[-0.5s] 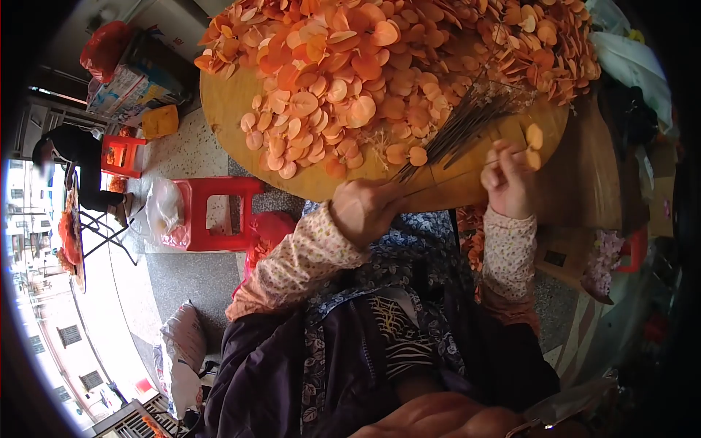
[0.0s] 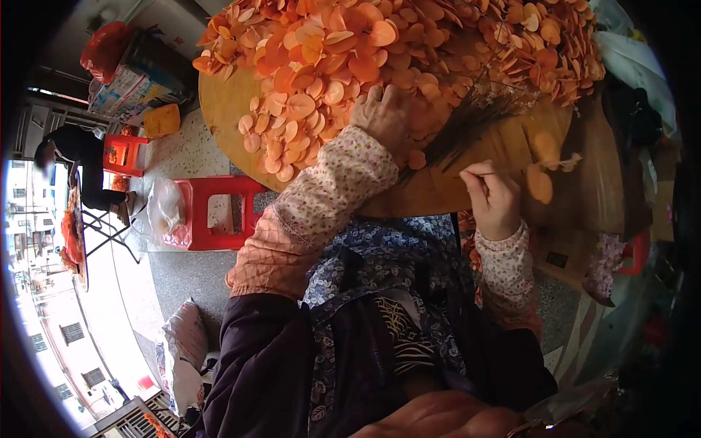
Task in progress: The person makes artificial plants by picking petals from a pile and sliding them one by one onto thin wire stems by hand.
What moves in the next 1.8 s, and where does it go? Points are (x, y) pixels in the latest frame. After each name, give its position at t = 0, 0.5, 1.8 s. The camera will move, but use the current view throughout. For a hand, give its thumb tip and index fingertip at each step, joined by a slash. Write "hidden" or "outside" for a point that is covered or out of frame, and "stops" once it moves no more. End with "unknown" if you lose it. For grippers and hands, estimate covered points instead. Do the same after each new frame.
thin wire stem with orange petals at its tip: (519, 170) (513, 153) (507, 196)
orange two-lobed petal: hidden (438, 146) (434, 174)
left hand: (404, 133)/(405, 107) (416, 160)/(422, 142) (420, 181)/(430, 192)
right hand: (470, 171)/(472, 172) (458, 143)/(453, 140) (443, 178)/(444, 172)

